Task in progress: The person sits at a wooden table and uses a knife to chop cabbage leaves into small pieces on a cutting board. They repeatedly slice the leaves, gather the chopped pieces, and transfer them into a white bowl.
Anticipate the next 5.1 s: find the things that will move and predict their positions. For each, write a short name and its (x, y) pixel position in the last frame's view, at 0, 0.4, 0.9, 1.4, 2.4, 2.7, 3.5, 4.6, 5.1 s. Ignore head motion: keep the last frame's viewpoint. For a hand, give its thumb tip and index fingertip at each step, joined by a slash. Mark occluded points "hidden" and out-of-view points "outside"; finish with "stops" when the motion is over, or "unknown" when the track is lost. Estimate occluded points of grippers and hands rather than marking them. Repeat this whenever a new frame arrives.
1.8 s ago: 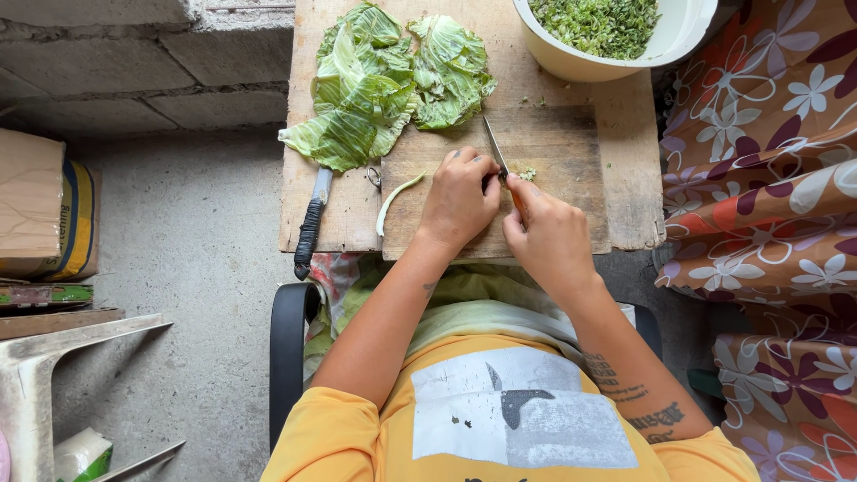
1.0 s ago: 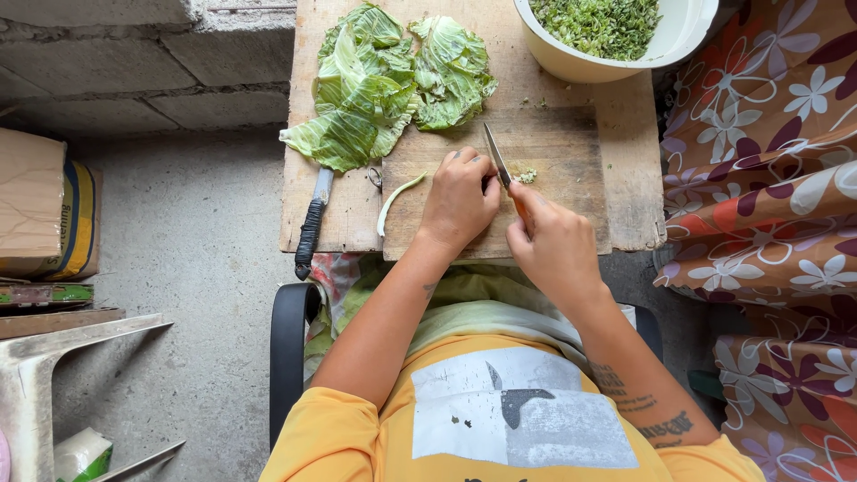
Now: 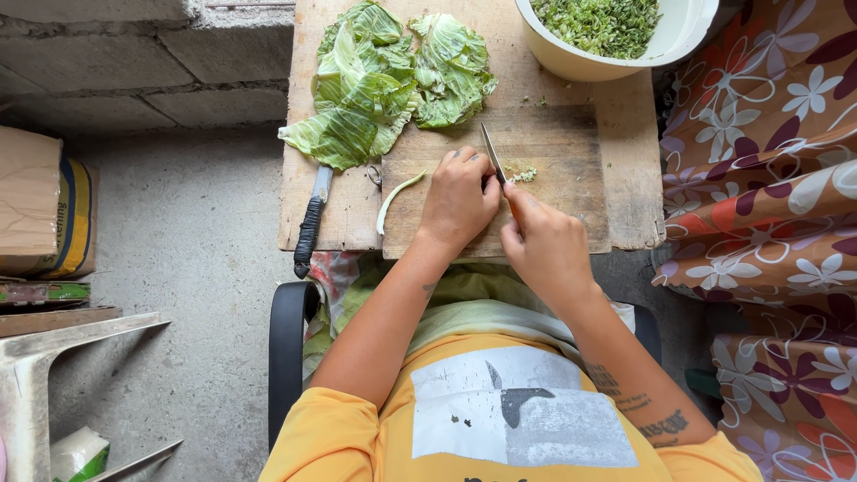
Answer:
small knife with orange handle: (501, 177) (506, 183) (502, 178) (499, 176) (532, 181) (487, 213) (544, 189) (523, 179) (522, 177)
thin curved cabbage stem strip: (392, 193) (392, 193) (392, 193) (392, 193) (392, 193) (384, 209) hidden hidden hidden
small pile of chopped cabbage bits: (524, 175) (524, 175) (524, 175) (524, 175) (524, 175) (524, 175) (548, 167) stops
left hand: (493, 177)/(487, 177) (493, 179)/(487, 179) (492, 178)/(486, 179) (492, 178)/(487, 178) (490, 168)/(490, 169) (464, 157)/(461, 157) (496, 177)/(500, 168) (492, 195)/(511, 174) (493, 193)/(510, 174)
right hand: (512, 221)/(506, 184) (520, 227)/(514, 191) (516, 220)/(510, 184) (512, 217)/(504, 181) (550, 223)/(546, 188) (512, 249)/(499, 215) (554, 228)/(553, 193) (534, 218)/(529, 185) (532, 217)/(526, 182)

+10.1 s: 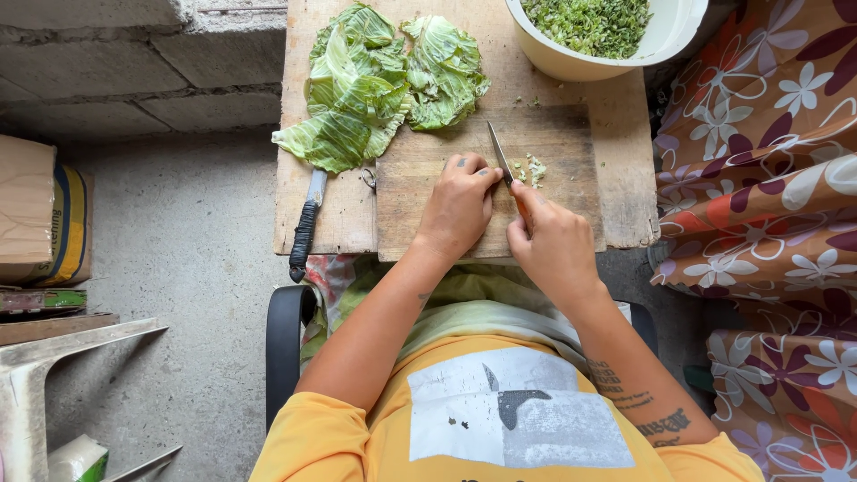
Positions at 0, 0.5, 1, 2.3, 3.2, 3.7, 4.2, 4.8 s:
small knife with orange handle: (508, 175) (507, 178) (514, 182) (520, 176) (508, 174) (508, 177) (507, 168) (509, 204)
left hand: (492, 184)/(498, 175) (487, 185)/(495, 175) (498, 180)/(501, 172) (487, 183)/(499, 170) (489, 182)/(499, 172) (488, 182)/(496, 174) (488, 184)/(499, 170) (470, 165)/(480, 151)
right hand: (518, 217)/(512, 182) (519, 220)/(514, 184) (528, 221)/(522, 188) (531, 215)/(527, 181) (520, 218)/(516, 182) (521, 217)/(515, 183) (522, 207)/(517, 174) (529, 243)/(521, 207)

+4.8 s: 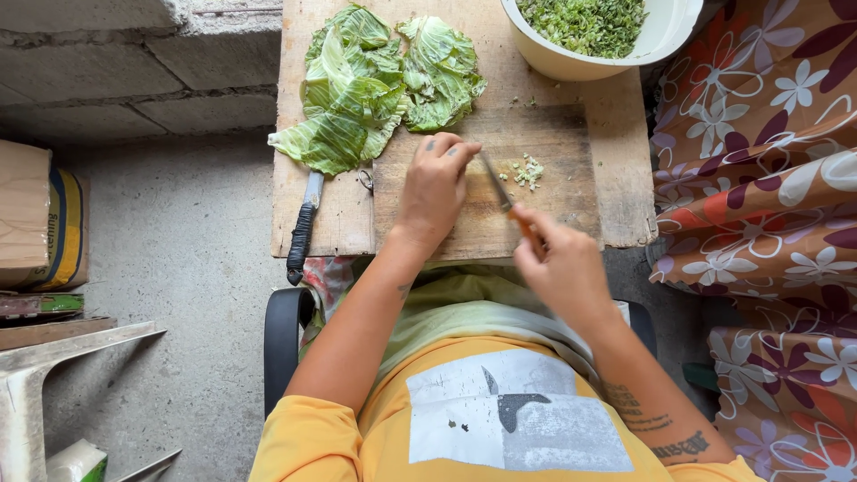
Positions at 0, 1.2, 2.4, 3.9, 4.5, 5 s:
small knife with orange handle: (505, 202) (509, 177) (506, 175) (516, 173) (505, 170) (504, 168)
left hand: (466, 163)/(475, 149) (491, 181)/(496, 170) (485, 183)/(495, 169) stops
right hand: (526, 240)/(517, 205) (522, 218)/(517, 183) (521, 217)/(515, 183) (528, 215)/(524, 178) (516, 210)/(511, 175) (516, 209)/(512, 174)

